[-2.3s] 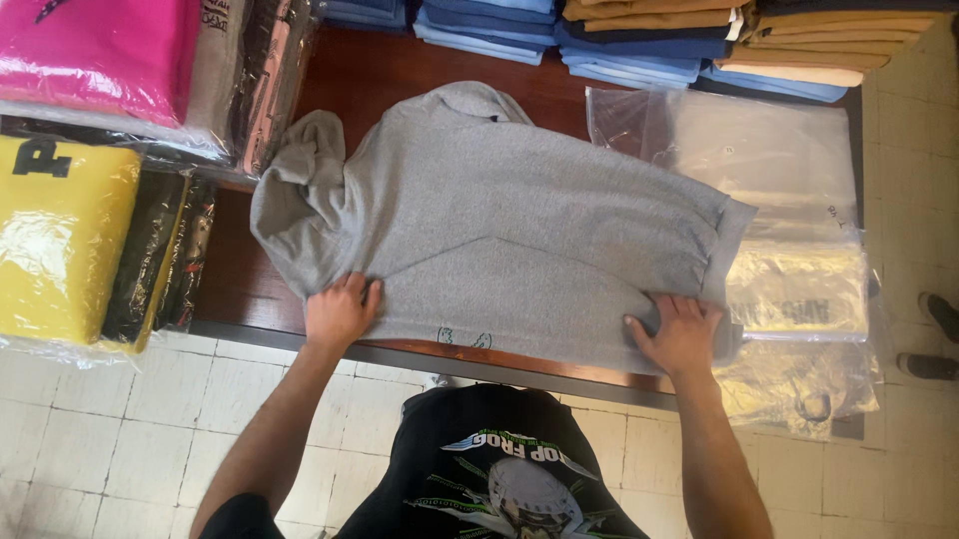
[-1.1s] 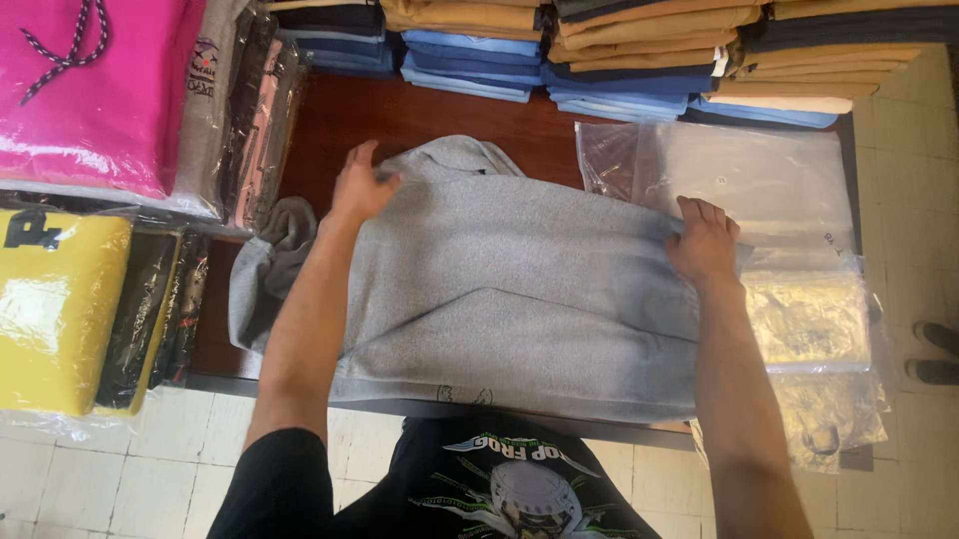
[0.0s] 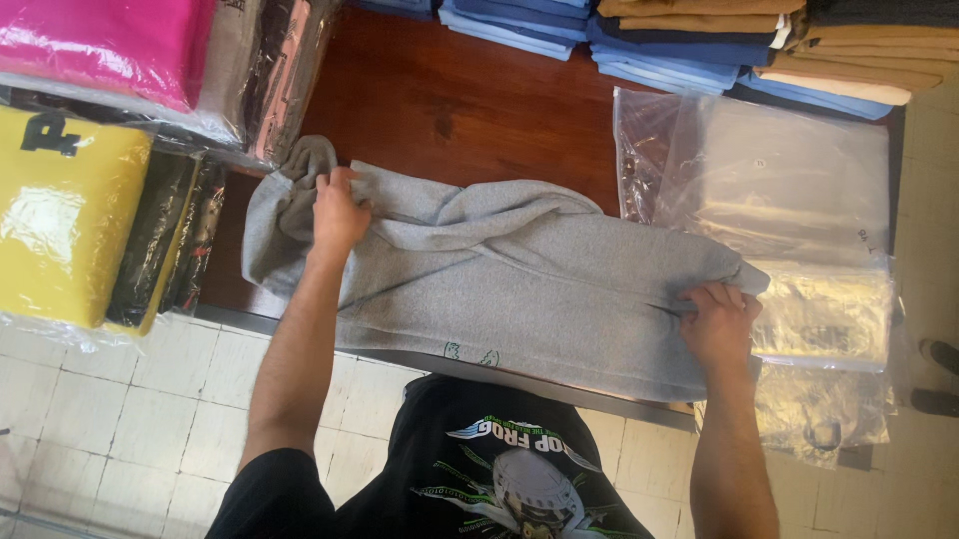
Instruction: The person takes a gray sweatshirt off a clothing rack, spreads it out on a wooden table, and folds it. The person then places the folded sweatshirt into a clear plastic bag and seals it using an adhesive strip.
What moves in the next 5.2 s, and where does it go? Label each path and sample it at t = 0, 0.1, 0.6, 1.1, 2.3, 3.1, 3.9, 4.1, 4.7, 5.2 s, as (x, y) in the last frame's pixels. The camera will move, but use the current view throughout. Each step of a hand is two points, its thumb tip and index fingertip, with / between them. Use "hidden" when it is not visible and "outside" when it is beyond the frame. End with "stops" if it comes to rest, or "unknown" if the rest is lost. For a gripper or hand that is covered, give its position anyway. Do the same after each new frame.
left hand: (368, 203)/(352, 180) (367, 204)/(354, 180) (390, 212)/(387, 199) (388, 213)/(385, 199) (389, 200)/(388, 199) (384, 191)/(388, 184) (481, 288)/(508, 259) (473, 293)/(501, 264) (401, 202)/(397, 190) (458, 220)/(438, 181)
right hand: (693, 313)/(687, 299) (685, 308)/(684, 296) (585, 210)/(585, 195) (581, 361)/(576, 348) (616, 413)/(605, 408) (721, 305)/(734, 274) (733, 292)/(748, 290) (755, 294)/(769, 294) (693, 270)/(697, 256) (636, 273)/(659, 240)

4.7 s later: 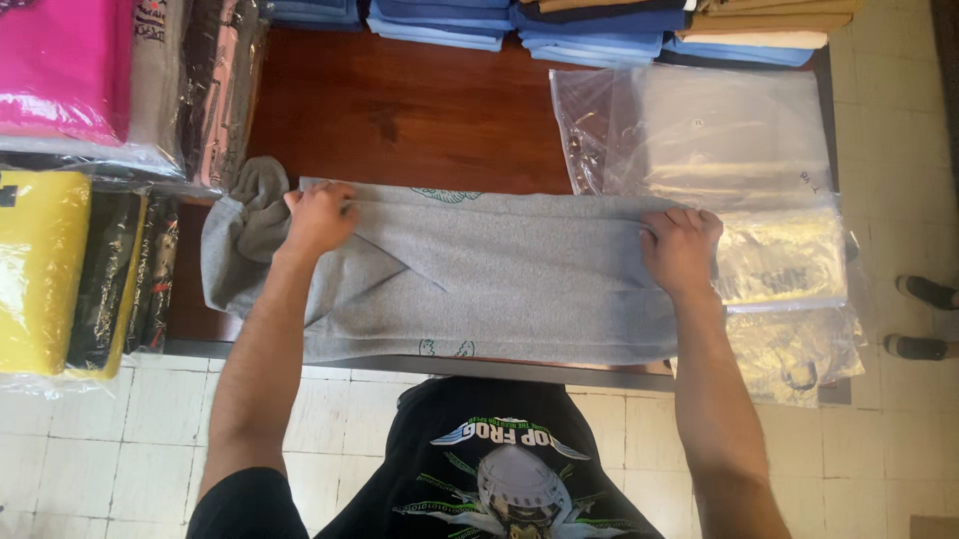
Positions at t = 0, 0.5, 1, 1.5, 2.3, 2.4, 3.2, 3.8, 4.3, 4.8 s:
left hand: (356, 212)/(351, 201) (411, 220)/(387, 185) (474, 271)/(455, 225) (413, 256)/(409, 224) (238, 307)/(233, 306) (272, 322)/(267, 316) (398, 298)/(390, 285) (396, 297)/(381, 268) (308, 321)/(300, 309) (306, 326)/(312, 323)
right hand: (646, 235)/(648, 221) (591, 245)/(607, 210) (612, 248)/(651, 218) (681, 249)/(715, 258) (603, 242)/(618, 228) (558, 254)/(561, 246) (480, 305)/(495, 267) (512, 293)/(526, 257) (673, 314)/(716, 297) (737, 307)/(751, 307)

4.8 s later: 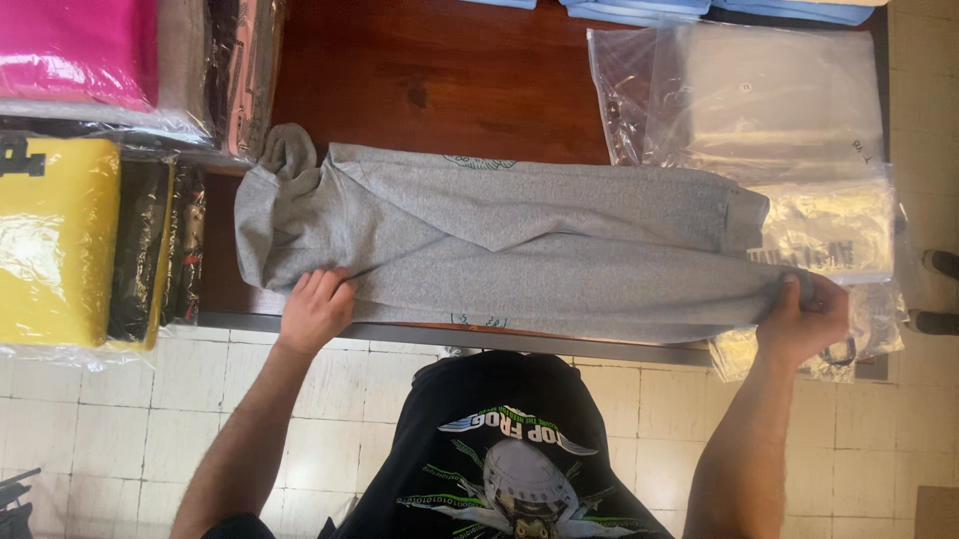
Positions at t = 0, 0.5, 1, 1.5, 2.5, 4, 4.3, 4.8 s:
gray hooded sweatshirt: (502, 243) (493, 246) (496, 244) (483, 251) (496, 257) stops
left hand: (343, 293)/(349, 290) (357, 265)/(353, 259) (415, 233)/(429, 177) (452, 232)/(454, 161) (367, 187)/(370, 180) (388, 210)/(391, 202) (402, 188)/(391, 194) (388, 175)/(380, 160)
right hand: (788, 275)/(803, 275) (724, 259)/(742, 243) (709, 213)/(703, 192) (674, 248)/(673, 231) (710, 236)/(706, 223) (583, 329)/(570, 312) (718, 235)/(732, 218) (756, 226)/(763, 220)

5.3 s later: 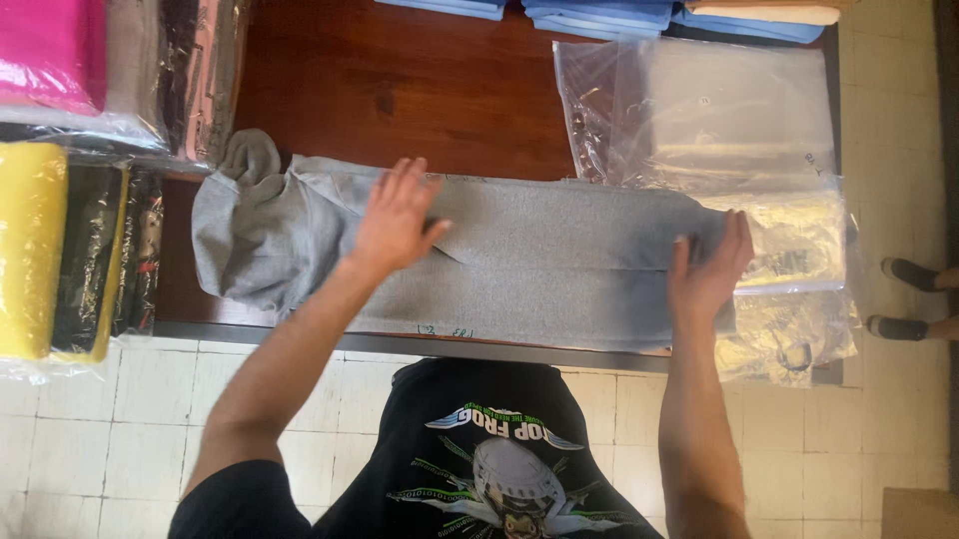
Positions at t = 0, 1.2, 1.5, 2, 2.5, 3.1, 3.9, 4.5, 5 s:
gray hooded sweatshirt: (465, 256) (469, 257) (490, 254) (495, 256) (531, 256) (535, 265) (527, 266) stops
left hand: (444, 224)/(432, 181) (358, 212)/(352, 201) (246, 230)/(216, 216) (348, 241)/(340, 251) (402, 225)/(384, 247) (385, 253)/(381, 238) (366, 212)/(358, 166) (382, 267)/(362, 274) (361, 242)/(349, 215)
right hand: (678, 241)/(724, 216) (674, 231)/(704, 241) (728, 228)/(760, 239) (719, 239)/(748, 254) (712, 241)/(736, 259) (671, 242)/(703, 225) (451, 227)/(453, 227) (455, 239)/(467, 229) (376, 278)/(393, 231)

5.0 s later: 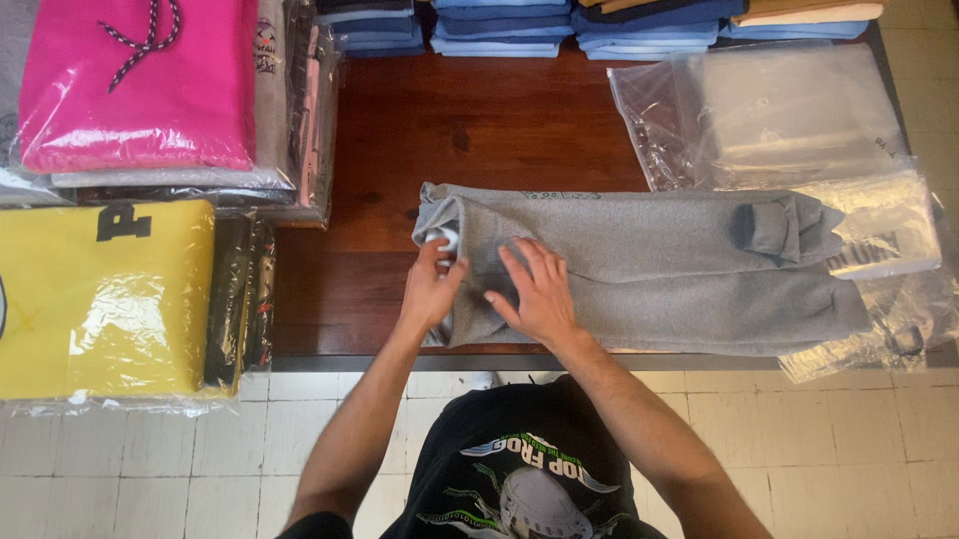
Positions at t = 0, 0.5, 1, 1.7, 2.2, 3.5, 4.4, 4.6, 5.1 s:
gray hooded sweatshirt: (629, 271) (626, 270) (625, 269) (594, 270) (581, 269) (552, 259) (476, 255) (458, 260) (509, 254)
left hand: (469, 262)/(451, 240) (465, 204)/(444, 189) (490, 243)/(478, 205) (523, 269)/(500, 223) (528, 252)/(499, 218) (387, 269)/(379, 279) (369, 279)/(391, 271) (391, 286)/(387, 256) (437, 217)/(434, 169)
right hand: (488, 293)/(499, 248) (474, 326)/(476, 268) (501, 325)/(506, 272) (834, 229)/(825, 238) (752, 250)/(795, 253) (683, 179)/(668, 176) (422, 316)/(411, 281) (452, 309)/(449, 266) (618, 175)/(610, 171)

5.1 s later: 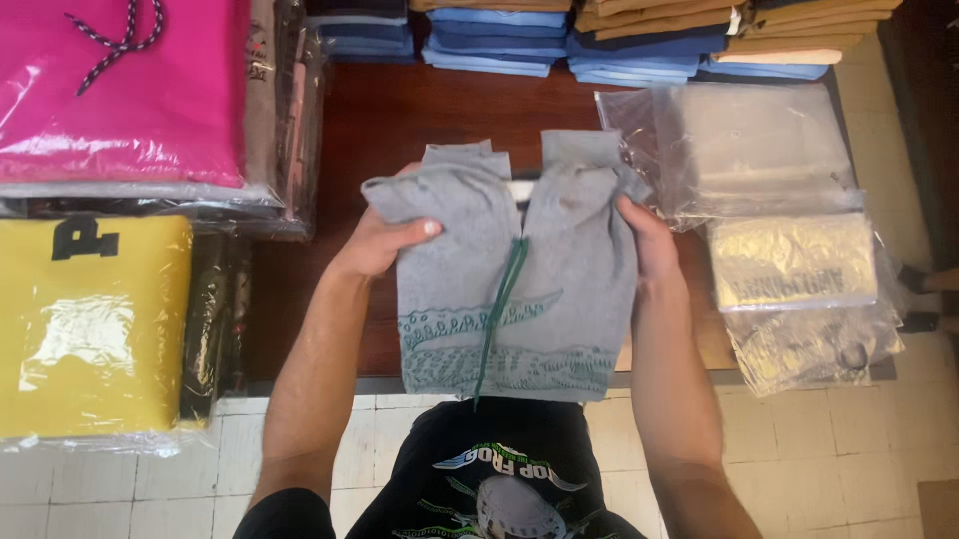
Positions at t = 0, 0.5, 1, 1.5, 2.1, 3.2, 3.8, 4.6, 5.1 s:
gray hooded sweatshirt: (509, 269) (506, 261) (502, 255) (525, 223) stops
clear plastic bag: hidden hidden hidden hidden hidden (587, 209) (531, 275) (533, 317) (525, 307)
left hand: (446, 233)/(440, 183) (449, 218)/(418, 198) (451, 287)/(425, 295) (494, 290)/(492, 251) (549, 273)/(528, 229) (570, 235)/(583, 224) (481, 273)/(496, 266) (531, 243)/(537, 237) (542, 247)/(544, 238)
right hand: (617, 195)/(606, 189) (570, 223)/(593, 209) (559, 270)/(577, 248) (525, 288)/(539, 250) (598, 277)/(596, 246) (570, 290)/(569, 295) (557, 239)/(568, 196) (539, 252)/(545, 226) (545, 247)/(544, 208)

